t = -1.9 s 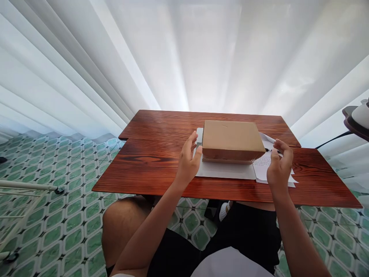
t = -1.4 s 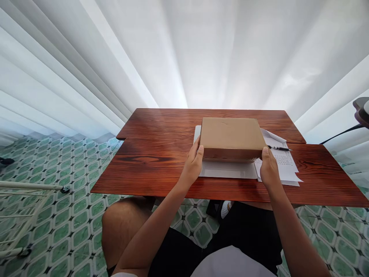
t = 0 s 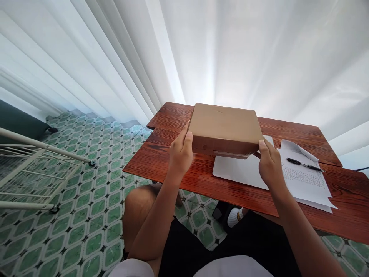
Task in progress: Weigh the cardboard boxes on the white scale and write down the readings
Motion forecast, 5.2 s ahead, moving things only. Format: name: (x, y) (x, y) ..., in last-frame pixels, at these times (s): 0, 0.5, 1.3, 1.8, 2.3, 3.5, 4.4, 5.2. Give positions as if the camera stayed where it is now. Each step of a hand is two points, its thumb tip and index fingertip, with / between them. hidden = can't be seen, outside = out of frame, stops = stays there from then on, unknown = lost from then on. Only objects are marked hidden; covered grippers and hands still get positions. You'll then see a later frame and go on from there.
brown cardboard box: (225, 129) (191, 128) (185, 135) (185, 137) (184, 137) (208, 135) stops
black pen: (304, 165) (304, 165) (304, 165) (304, 165) (304, 165) (304, 165) (299, 164) (337, 179)
left hand: (189, 131)/(194, 122) (157, 131)/(165, 121) (153, 138)/(163, 133) (156, 137)/(161, 136) (156, 139)/(155, 128) (288, 220)/(284, 216) (310, 218)/(310, 210) (307, 222)/(303, 210)
right hand: (261, 141)/(248, 138) (224, 135)/(216, 132) (212, 139)/(206, 139) (209, 142)/(204, 142) (208, 145)/(206, 137) (290, 177)/(294, 187) (305, 165)/(305, 164) (317, 167)/(311, 166)

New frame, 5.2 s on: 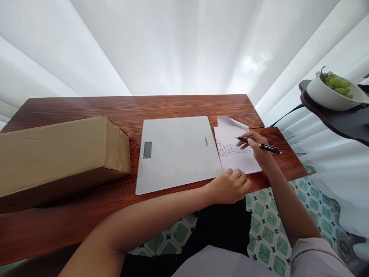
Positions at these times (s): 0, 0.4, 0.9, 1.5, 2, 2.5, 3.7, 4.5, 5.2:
black pen: (259, 145) (256, 152) (255, 151) (254, 151) (254, 149) (255, 149) (238, 136) stops
left hand: (245, 193)/(242, 182) (247, 194)/(239, 184) (247, 196)/(239, 184) (247, 195)/(239, 185) (246, 193)/(239, 184) (248, 194)/(239, 184) (246, 193)/(239, 183) (231, 204)/(232, 195) (40, 211)/(43, 195)
right hand: (246, 139)/(242, 139) (237, 148)/(238, 154) (234, 148)/(240, 155) (234, 148)/(240, 155) (234, 147)/(241, 155) (236, 147)/(240, 154) (245, 140)/(247, 136) (248, 142)/(244, 143) (247, 142)/(245, 144)

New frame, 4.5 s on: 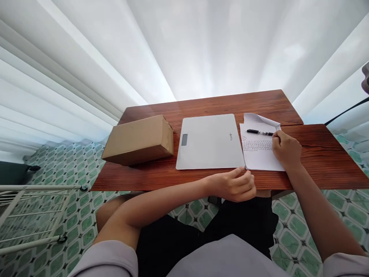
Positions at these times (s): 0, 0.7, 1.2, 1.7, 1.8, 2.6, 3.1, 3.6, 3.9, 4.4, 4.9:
brown cardboard box: (140, 140) (140, 140) (140, 140) (140, 140) (140, 140) (145, 140) (144, 139) (148, 135) (164, 127) (208, 121) (216, 125)
left hand: (249, 191)/(251, 184) (134, 161)/(137, 152) (111, 160)/(110, 150) (97, 156)/(89, 144) (102, 155)/(93, 143) (108, 154)/(108, 144) (106, 155)/(105, 144) (106, 154)/(105, 142) (118, 144)/(122, 130) (168, 129)/(173, 118) (178, 133)/(182, 124)
right hand: (277, 138)/(273, 140) (276, 139)/(274, 141) (267, 134)/(266, 136) (168, 134)/(174, 122) (160, 136)/(170, 122) (155, 139)/(160, 141) (152, 142)/(160, 137) (156, 146)/(167, 134) (177, 137)/(185, 125) (231, 127)/(231, 121) (239, 132)/(240, 121)

